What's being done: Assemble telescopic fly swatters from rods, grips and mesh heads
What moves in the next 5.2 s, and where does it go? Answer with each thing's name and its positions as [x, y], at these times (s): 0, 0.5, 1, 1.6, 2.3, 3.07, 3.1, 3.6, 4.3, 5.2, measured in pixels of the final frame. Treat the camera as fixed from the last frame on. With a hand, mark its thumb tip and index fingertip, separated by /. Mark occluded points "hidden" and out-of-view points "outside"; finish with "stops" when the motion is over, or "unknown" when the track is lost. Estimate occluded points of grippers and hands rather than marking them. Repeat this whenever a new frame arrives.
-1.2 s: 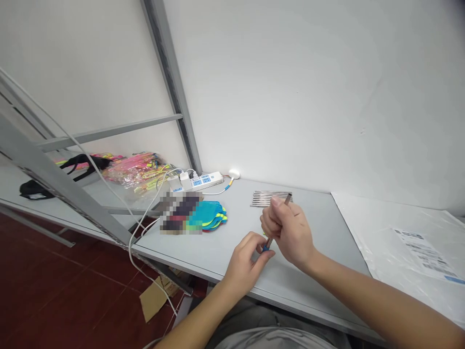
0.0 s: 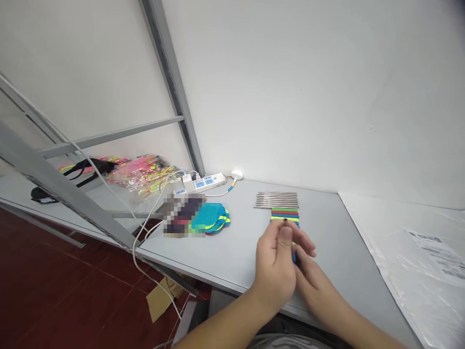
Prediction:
telescopic metal rod: [286, 225] [276, 244] [298, 229] [297, 242] [307, 264] [303, 264] [304, 264] [300, 263] [293, 261] [298, 267]
blue handle grip: [294, 258] [305, 276] [324, 257] [322, 268] [349, 293] [345, 289] [344, 288] [340, 288] [328, 282] hidden
blue mesh swatter head: [209, 215] [209, 215] [209, 215] [216, 219] [268, 241] [262, 235] [263, 235] [260, 229] [252, 231] [256, 246]
left hand: [284, 223]/[303, 239] [264, 230]/[280, 244] [260, 219]/[261, 207] [213, 231]/[218, 225] [255, 256]/[265, 253] [255, 255]/[262, 254] [256, 256]/[262, 254] [270, 233]/[265, 228] [270, 242]/[271, 240] [289, 261]/[287, 255]
right hand: [289, 260]/[280, 255] [297, 279]/[299, 291] [320, 263]/[315, 270] [318, 277]/[310, 274] [341, 297]/[327, 281] [338, 290]/[324, 279] [338, 290]/[324, 279] [335, 292]/[319, 278] [320, 282]/[308, 282] [299, 272]/[293, 266]

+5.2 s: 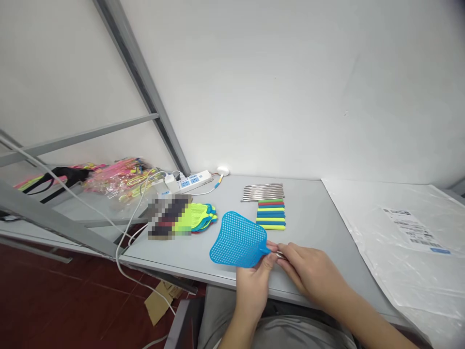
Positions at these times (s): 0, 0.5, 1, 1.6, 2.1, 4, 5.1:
telescopic metal rod: [280, 255] [261, 252] [254, 244] [268, 243] [214, 227] [305, 217] [383, 253]
blue mesh swatter head: [239, 240] [187, 230] [168, 215] [143, 212] [65, 187] [182, 197] [235, 232]
left hand: [271, 251]/[269, 245] [227, 241]/[227, 237] [231, 232]/[239, 236] [249, 234]/[259, 237] [173, 213]/[192, 214] [195, 192]/[204, 187] [253, 226]/[271, 220]
right hand: [282, 259]/[277, 255] [294, 263]/[300, 274] [298, 259]/[306, 271] [308, 257]/[318, 266] [330, 259]/[333, 263] [408, 243]/[408, 237] [299, 241]/[295, 242]

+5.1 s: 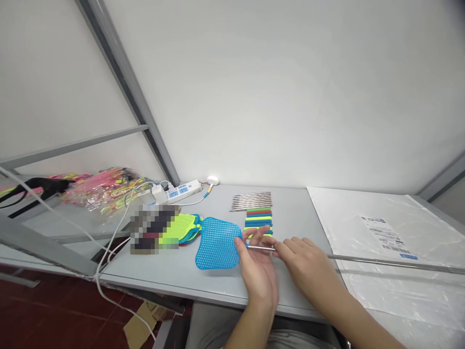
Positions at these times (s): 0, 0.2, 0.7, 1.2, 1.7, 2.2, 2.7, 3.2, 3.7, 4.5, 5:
telescopic metal rod: [352, 259] [341, 267] [319, 244] [286, 253] [237, 243] [258, 245] [257, 248] [227, 253] [244, 255] [300, 229] [304, 221]
blue handle grip: hidden [444, 289] [406, 278] [373, 268] hidden hidden hidden [284, 263] [275, 274] [308, 243] [308, 234]
blue mesh swatter head: [219, 244] [206, 239] [174, 253] [186, 238] [140, 239] [185, 234] [191, 234] [157, 240] [203, 222] [289, 205] [297, 202]
left hand: [237, 237]/[254, 231] [221, 236]/[238, 229] [184, 245]/[201, 236] [202, 238]/[219, 231] [151, 238]/[170, 231] [210, 232]/[226, 226] [184, 236]/[195, 227] [170, 240]/[179, 237] [212, 238]/[225, 233] [281, 236]/[284, 227] [253, 244]/[254, 235]
right hand: [281, 250]/[278, 252] [283, 256]/[283, 255] [302, 244]/[309, 254] [260, 255]/[265, 257] [293, 252]/[299, 255] [288, 252]/[294, 258] [294, 260]/[300, 262] [287, 269]/[286, 271] [269, 269]/[278, 298] [311, 246]/[313, 256] [310, 238]/[312, 240]

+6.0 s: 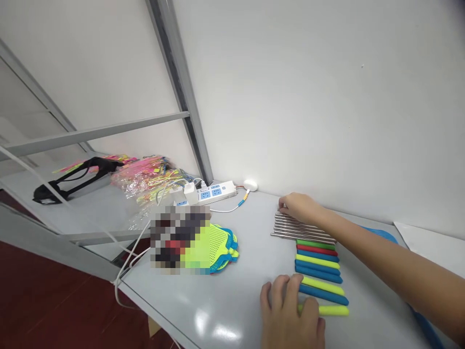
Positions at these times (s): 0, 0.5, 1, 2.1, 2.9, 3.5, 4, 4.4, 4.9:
telescopic metal rod: [285, 210] [328, 185] hidden [340, 331] outside outside [317, 318] [318, 320] [406, 336]
neon yellow handle grip: [323, 310] [354, 324] outside outside outside outside outside outside outside
neon yellow mesh swatter head: [206, 245] [206, 245] [206, 245] [206, 245] [206, 245] [206, 245] [209, 252] [221, 266] [295, 323]
left hand: [320, 315]/[314, 309] [332, 336]/[338, 335] outside outside outside [287, 308]/[318, 345] [208, 278]/[209, 259] [217, 290]/[224, 282] outside
right hand: [282, 211]/[283, 207] [326, 190]/[321, 187] unknown

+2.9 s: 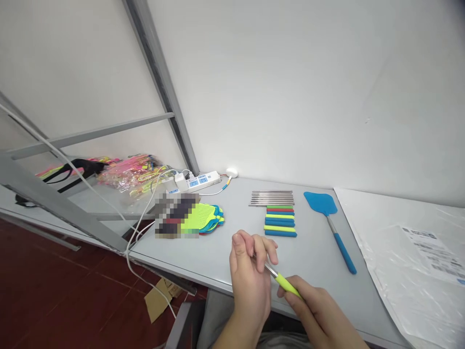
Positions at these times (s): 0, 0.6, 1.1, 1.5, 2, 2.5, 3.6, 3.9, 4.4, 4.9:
telescopic metal rod: [267, 266] [262, 239] [272, 240] [272, 240] [308, 229] [323, 220] [346, 238] [314, 229] [267, 250] [267, 254]
neon yellow handle grip: [289, 287] [282, 260] [302, 268] [300, 267] [316, 262] [326, 258] [337, 270] [320, 266] [295, 271] [297, 273]
neon yellow mesh swatter head: [198, 217] [198, 217] [201, 220] [210, 224] [255, 237] [287, 253] [290, 248] [252, 232] [225, 220] [224, 223]
left hand: [236, 235]/[253, 255] [245, 220]/[262, 234] [201, 235]/[201, 223] [208, 237]/[213, 233] [245, 252]/[256, 253] [219, 252]/[222, 235] [253, 245]/[264, 245] [261, 233]/[263, 235] [234, 222]/[238, 218] [233, 225]/[235, 221]
right hand: [285, 291]/[286, 308] [282, 263]/[281, 282] [294, 271]/[289, 263] [292, 272]/[288, 266] [306, 260]/[309, 279] [304, 256]/[322, 273] [308, 261]/[328, 282] [302, 265]/[315, 280] [291, 272]/[292, 284] [294, 274]/[295, 289]

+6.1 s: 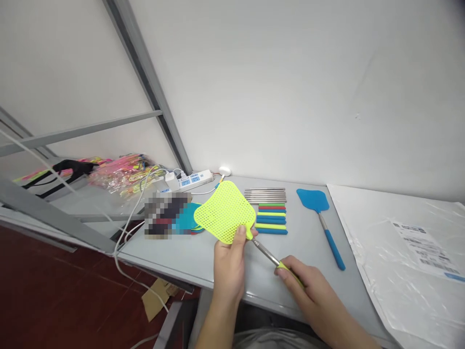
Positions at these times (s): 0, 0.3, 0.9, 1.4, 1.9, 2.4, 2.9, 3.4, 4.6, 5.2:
telescopic metal rod: [266, 252] [277, 266] [264, 284] [264, 261] [266, 229] [239, 217] [282, 245] [265, 240] [229, 208] [250, 219]
neon yellow handle grip: [291, 274] hidden hidden hidden hidden hidden outside outside [389, 287] [377, 289]
neon yellow mesh swatter head: [226, 212] [235, 234] [209, 243] [197, 223] [191, 182] [153, 161] [154, 185] [113, 172] [120, 154] [154, 163]
left hand: [241, 227]/[246, 225] [267, 256]/[277, 253] [238, 265]/[251, 268] [250, 253]/[266, 259] [235, 207]/[246, 209] [222, 203]/[234, 209] [267, 235]/[279, 239] [227, 218]/[236, 220] [264, 218]/[276, 224] [254, 216]/[272, 213]
right hand: [277, 270]/[279, 284] [284, 278]/[282, 280] [282, 295]/[295, 324] [296, 281]/[312, 306] [331, 269]/[346, 289] [331, 275]/[347, 293] [333, 277]/[332, 273] [363, 288]/[367, 299] [386, 288]/[385, 287] [370, 291]/[367, 289]

